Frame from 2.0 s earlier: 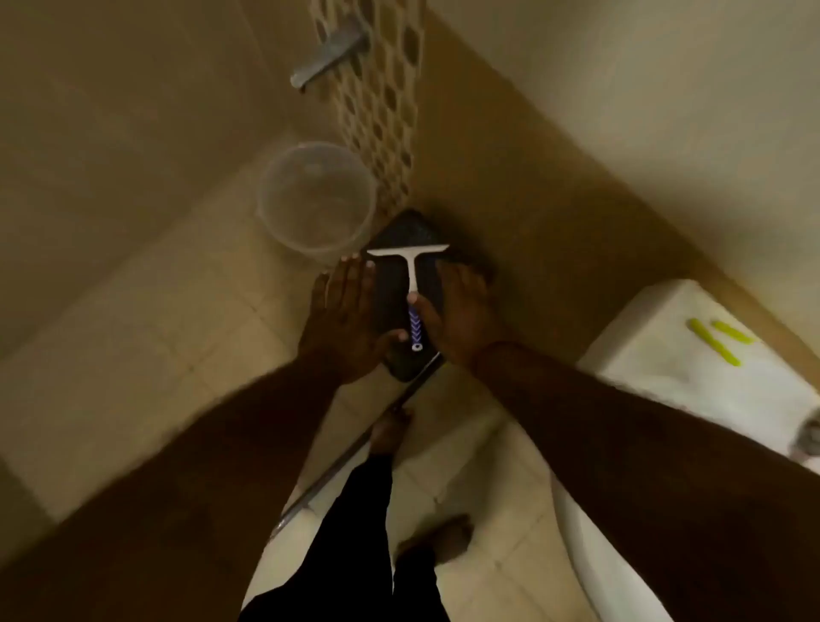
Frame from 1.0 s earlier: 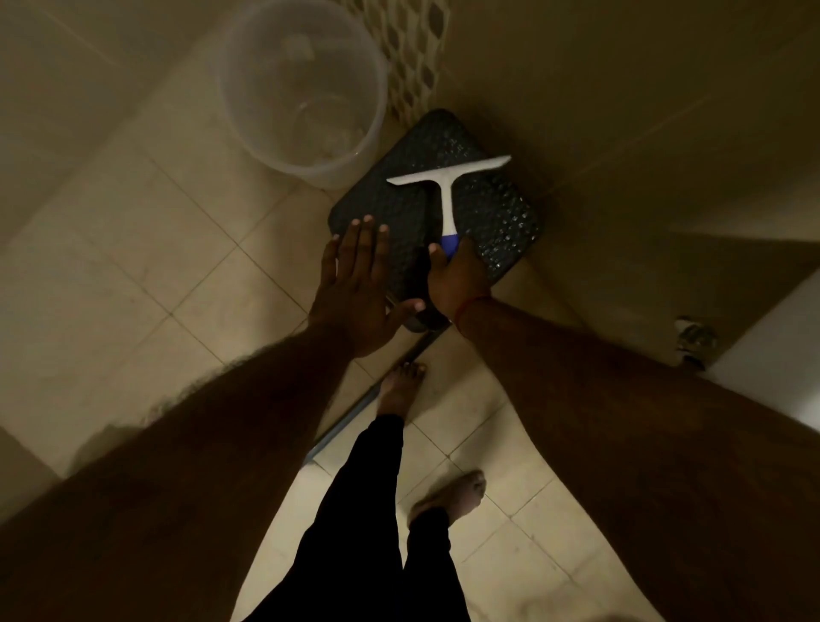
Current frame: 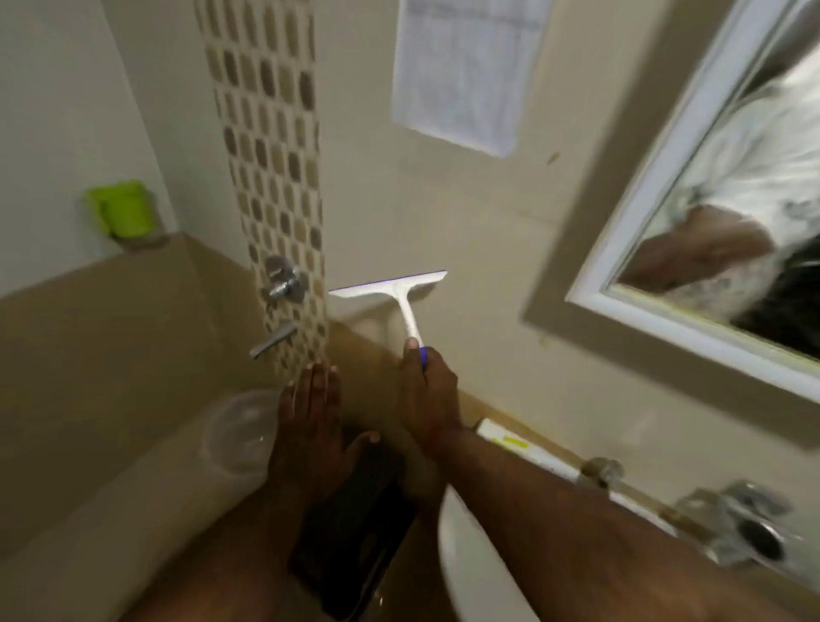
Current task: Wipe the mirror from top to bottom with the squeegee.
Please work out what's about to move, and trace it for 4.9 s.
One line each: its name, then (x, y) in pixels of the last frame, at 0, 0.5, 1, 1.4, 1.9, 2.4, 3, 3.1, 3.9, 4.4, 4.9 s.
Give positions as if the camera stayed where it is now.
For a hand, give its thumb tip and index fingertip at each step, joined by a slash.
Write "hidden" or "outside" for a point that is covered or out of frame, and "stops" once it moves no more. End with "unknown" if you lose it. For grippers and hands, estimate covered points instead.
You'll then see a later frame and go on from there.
white squeegee with blue handle: (405, 307) (708, 73) hidden hidden outside outside outside outside (746, 320) (702, 363) (704, 365)
left hand: (371, 428)/(330, 375) (559, 292)/(508, 203) outside outside outside (762, 108)/outside (664, 238)/outside (648, 256)/outside (569, 345)/(628, 198) (538, 385)/(594, 259) (534, 383)/(597, 261)
right hand: (415, 342)/(409, 374) (732, 184)/(633, 256) outside outside outside outside outside outside (717, 379)/(658, 392) (679, 416)/(626, 427) (691, 417)/(635, 434)

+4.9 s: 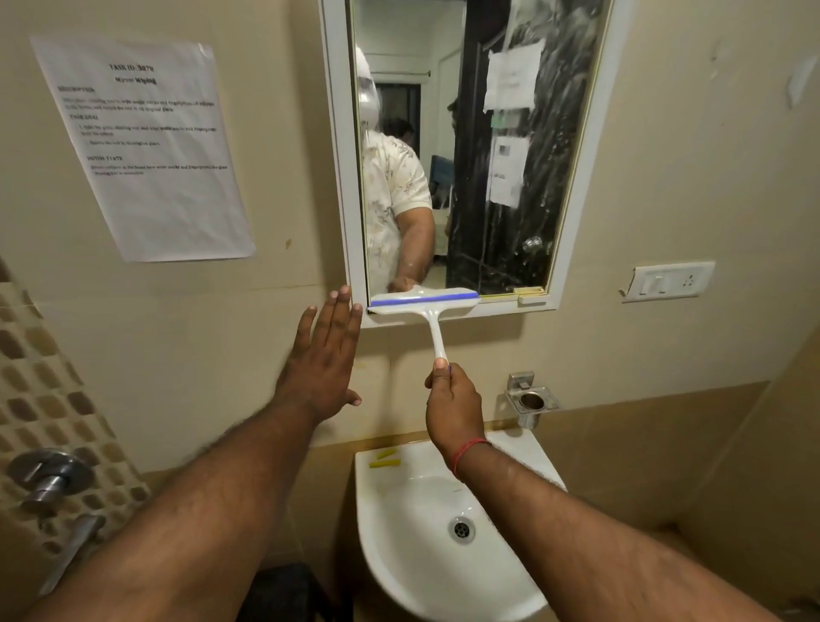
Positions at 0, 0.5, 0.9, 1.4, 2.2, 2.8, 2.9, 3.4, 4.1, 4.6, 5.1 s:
white squeegee with blue handle: (434, 328) (475, 226) (560, 8) outside outside (567, 37) (564, 50) (548, 139) (524, 278) (517, 315) (521, 312)
left hand: (365, 398)/(352, 299) (365, 284)/(332, 147) (373, 154)/outside (366, 119)/outside (371, 122)/outside (372, 175)/outside (368, 199)/(327, 6) (359, 298)/(349, 154) (371, 390)/(354, 274) (380, 404)/(362, 295) (366, 420)/(356, 302)
right hand: (445, 359)/(430, 388) (483, 265)/(460, 297) (568, 46)/(527, 90) outside/(554, 45) (589, 6)/(546, 47) (575, 65)/(535, 98) (573, 79)/(532, 110) (558, 168)/(525, 195) (534, 306)/(516, 336) (530, 345)/(516, 374) (532, 332)/(516, 364)

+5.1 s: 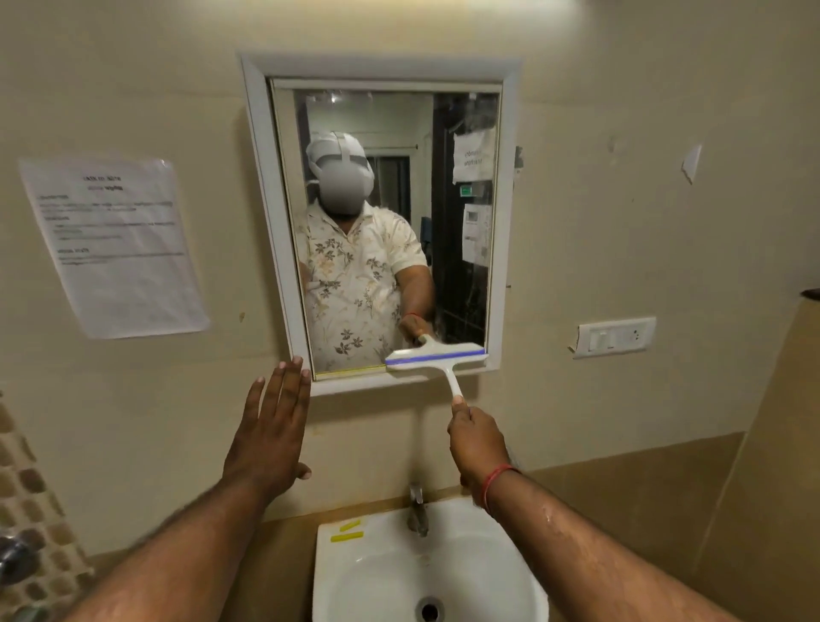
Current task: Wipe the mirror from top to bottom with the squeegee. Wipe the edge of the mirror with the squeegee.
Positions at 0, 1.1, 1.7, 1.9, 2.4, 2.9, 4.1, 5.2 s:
white squeegee with blue handle: (451, 376) (390, 114) (384, 106) (380, 130) (384, 236) (391, 335) (396, 385) (358, 236)
left hand: (306, 490)/(296, 372) (284, 235)/(234, 79) (280, 243)/(241, 95) (286, 256)/(245, 112) (294, 308)/(256, 180) (298, 361)/(274, 250) (297, 388)/(290, 310) (276, 310)/(262, 211)
right hand: (462, 395)/(449, 428) (395, 126)/(377, 163) (391, 123)/(375, 160) (387, 147)/(374, 180) (394, 257)/(379, 284) (400, 361)/(386, 393) (402, 411)/(393, 441) (383, 260)/(408, 289)

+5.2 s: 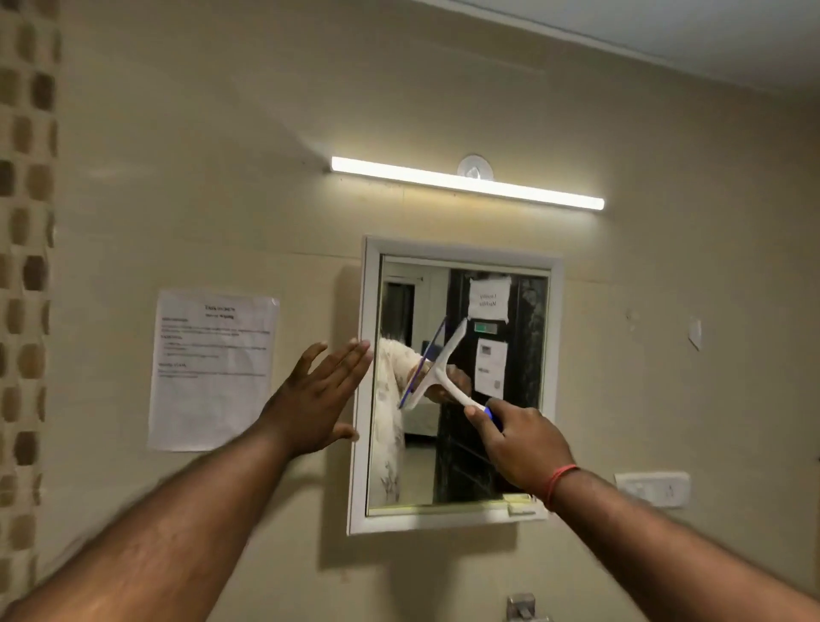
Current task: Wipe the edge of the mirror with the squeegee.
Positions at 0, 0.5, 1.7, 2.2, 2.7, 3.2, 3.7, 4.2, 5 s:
white squeegee with blue handle: (446, 381) (415, 315) (449, 319) (504, 323) (553, 325) (563, 328) (528, 331) (401, 379) (393, 380)
left hand: (353, 438)/(360, 350) (383, 353)/(374, 243) (376, 358)/(384, 255) (377, 375)/(387, 266) (381, 392)/(383, 277) (384, 401)/(385, 288) (383, 402)/(383, 290) (374, 411)/(376, 302) (367, 423)/(373, 317)
right hand: (470, 405)/(487, 431) (435, 314)/(435, 307) (480, 328)/(450, 309) (538, 338)/(511, 315) (584, 330)/(559, 311) (598, 333)/(575, 313) (566, 348)/(543, 319) (434, 392)/(403, 369) (426, 394)/(391, 372)

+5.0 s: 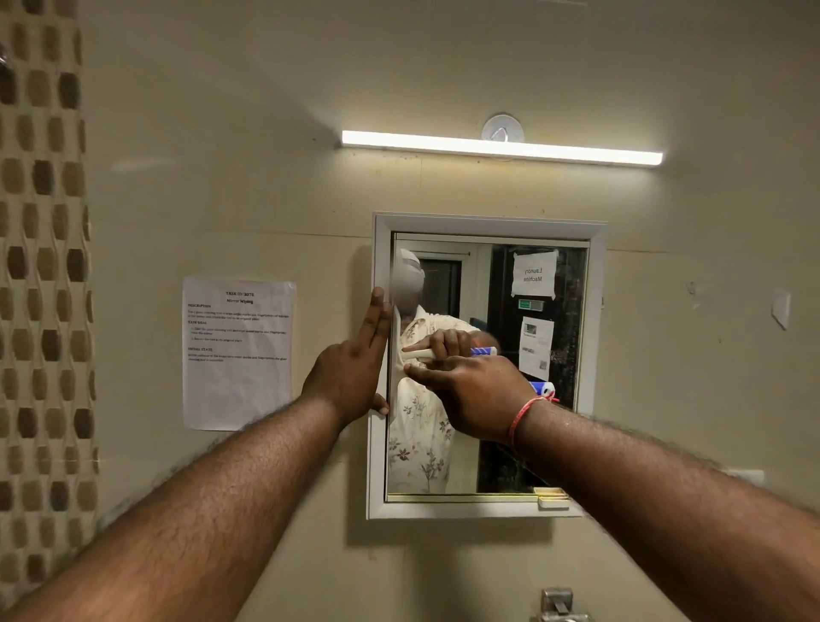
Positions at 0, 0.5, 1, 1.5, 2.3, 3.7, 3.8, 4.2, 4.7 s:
white squeegee with blue handle: (404, 367) (405, 367) (408, 368) (487, 380) (594, 390) (424, 427) (414, 431) (403, 443) (406, 451)
left hand: (381, 411)/(383, 300) (379, 415)/(382, 306) (377, 418)/(379, 312) (382, 423)/(380, 316) (388, 437)/(384, 328) (378, 467)/(376, 359) (376, 471)/(378, 363) (372, 483)/(377, 377) (369, 495)/(374, 389)
right hand: (440, 383)/(401, 359) (441, 381)/(407, 357) (445, 381)/(410, 358) (523, 413)/(493, 374) (641, 418)/(610, 384) (459, 452)/(430, 416) (452, 456)/(424, 421) (438, 466)/(411, 433) (444, 478)/(413, 444)

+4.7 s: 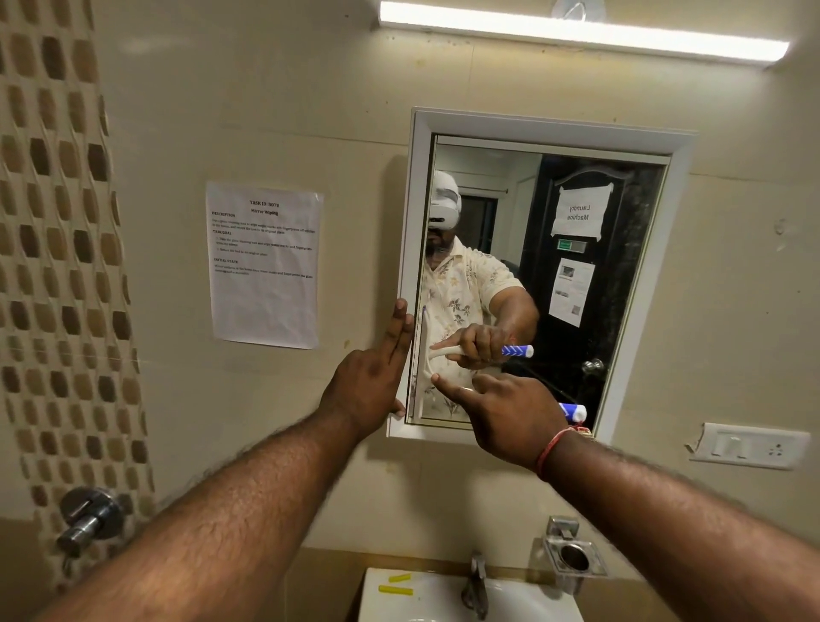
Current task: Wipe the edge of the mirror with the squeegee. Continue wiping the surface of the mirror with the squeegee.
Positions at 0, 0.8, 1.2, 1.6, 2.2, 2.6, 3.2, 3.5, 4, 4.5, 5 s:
white squeegee with blue handle: (430, 376) (527, 384) (614, 394) (621, 394) (633, 371) (657, 276) (531, 164) (512, 158) (498, 171) (491, 257) (479, 356)
left hand: (391, 414)/(402, 312) (393, 425)/(397, 324) (395, 432)/(396, 330) (384, 438)/(391, 338) (386, 436)/(395, 336) (423, 313)/(431, 186) (436, 242)/(419, 88) (423, 241)/(422, 90) (417, 248)/(420, 95) (412, 281)/(414, 139) (406, 326)/(408, 202)
right hand: (468, 405)/(439, 370) (576, 423)/(538, 382) (669, 433)/(628, 389) (675, 435)/(636, 390) (668, 406)/(646, 360) (675, 296)/(666, 262) (535, 166)/(537, 138) (512, 161)/(517, 134) (500, 184)/(503, 141) (487, 282)/(491, 230) (470, 388)/(482, 334)

